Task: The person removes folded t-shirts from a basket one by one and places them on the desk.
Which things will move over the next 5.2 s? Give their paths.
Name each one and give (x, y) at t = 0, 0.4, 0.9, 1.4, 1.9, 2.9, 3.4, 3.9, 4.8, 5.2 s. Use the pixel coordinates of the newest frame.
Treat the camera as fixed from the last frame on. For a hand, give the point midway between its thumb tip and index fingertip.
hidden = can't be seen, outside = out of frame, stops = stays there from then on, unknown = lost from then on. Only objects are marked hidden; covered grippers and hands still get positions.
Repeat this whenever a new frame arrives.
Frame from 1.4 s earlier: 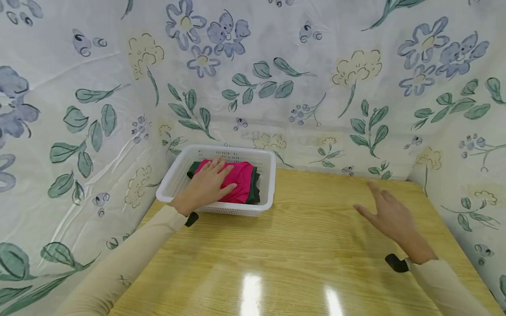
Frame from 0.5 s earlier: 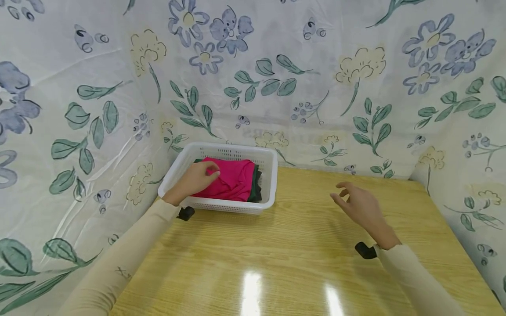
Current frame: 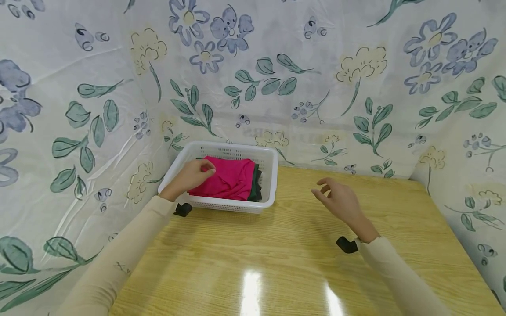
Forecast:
left hand: (203, 170) (201, 169) (197, 167) (193, 168) (189, 168) (191, 172) (193, 173) (201, 171) stops
right hand: (301, 187) (290, 185) (273, 178) (251, 176) (235, 177) (233, 171) (227, 174) stops

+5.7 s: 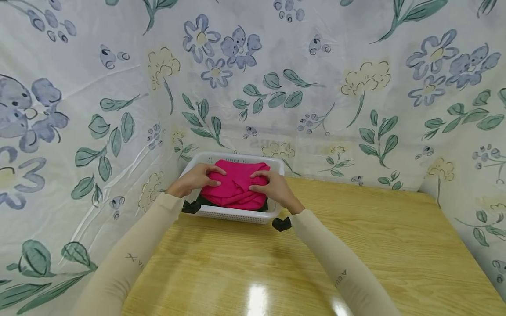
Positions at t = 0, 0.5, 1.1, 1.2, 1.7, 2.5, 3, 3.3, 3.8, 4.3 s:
folded pink t-shirt: (236, 184) (241, 183) (252, 182) (255, 181) (264, 179) (285, 180) (294, 181) (299, 182) (309, 186) (317, 188)
left hand: (211, 178) (215, 177) (226, 175) (228, 174) (238, 172) (257, 173) (266, 174) (271, 176) (281, 179) (288, 181)
right hand: (237, 183) (243, 181) (254, 179) (256, 178) (267, 177) (287, 179) (295, 180) (300, 181) (310, 184) (316, 187)

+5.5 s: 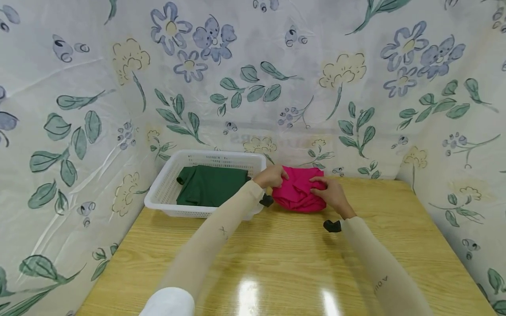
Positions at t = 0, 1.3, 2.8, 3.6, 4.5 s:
left hand: (270, 182) (273, 186) (257, 172) (228, 171) (199, 166)
right hand: (296, 185) (298, 188) (277, 176) (250, 175) (220, 185)

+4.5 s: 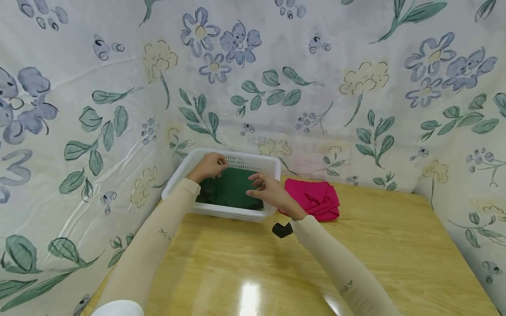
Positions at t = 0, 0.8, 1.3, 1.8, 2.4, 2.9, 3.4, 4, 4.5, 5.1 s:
left hand: (216, 165) (198, 172) (197, 175) (194, 174) (197, 175) (194, 175) (198, 174) (204, 172) (199, 174) (201, 178)

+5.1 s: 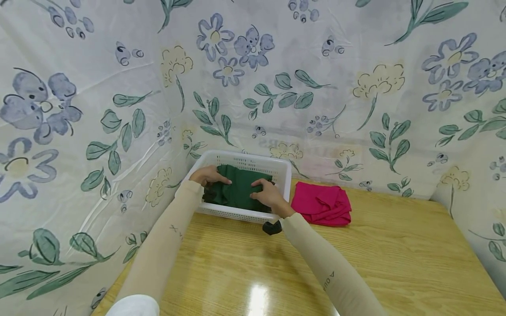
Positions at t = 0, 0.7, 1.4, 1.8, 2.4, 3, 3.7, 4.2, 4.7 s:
folded dark green t-shirt: (240, 187) (238, 184) (242, 178) (247, 176) (258, 174) (272, 173) (289, 174) (301, 174) (313, 176)
left hand: (213, 178) (217, 169) (218, 166) (222, 165) (234, 163) (246, 162) (261, 162) (273, 162) (285, 164)
right hand: (238, 189) (240, 183) (250, 176) (256, 174) (267, 171) (281, 170) (297, 171) (310, 172) (322, 174)

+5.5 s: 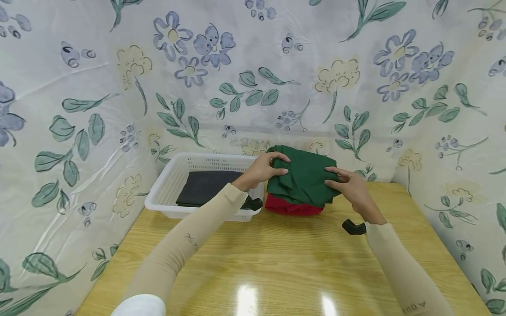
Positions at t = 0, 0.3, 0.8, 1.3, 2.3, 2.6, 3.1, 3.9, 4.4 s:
folded dark green t-shirt: (303, 176) (309, 178) (321, 181) (332, 186) (347, 193) (352, 196) (351, 200) (350, 204) (350, 205)
left hand: (275, 166) (282, 168) (293, 173) (303, 178) (320, 187) (324, 191) (324, 195) (321, 199) (320, 200)
right hand: (312, 175) (318, 177) (329, 181) (338, 185) (353, 192) (357, 195) (357, 197) stops

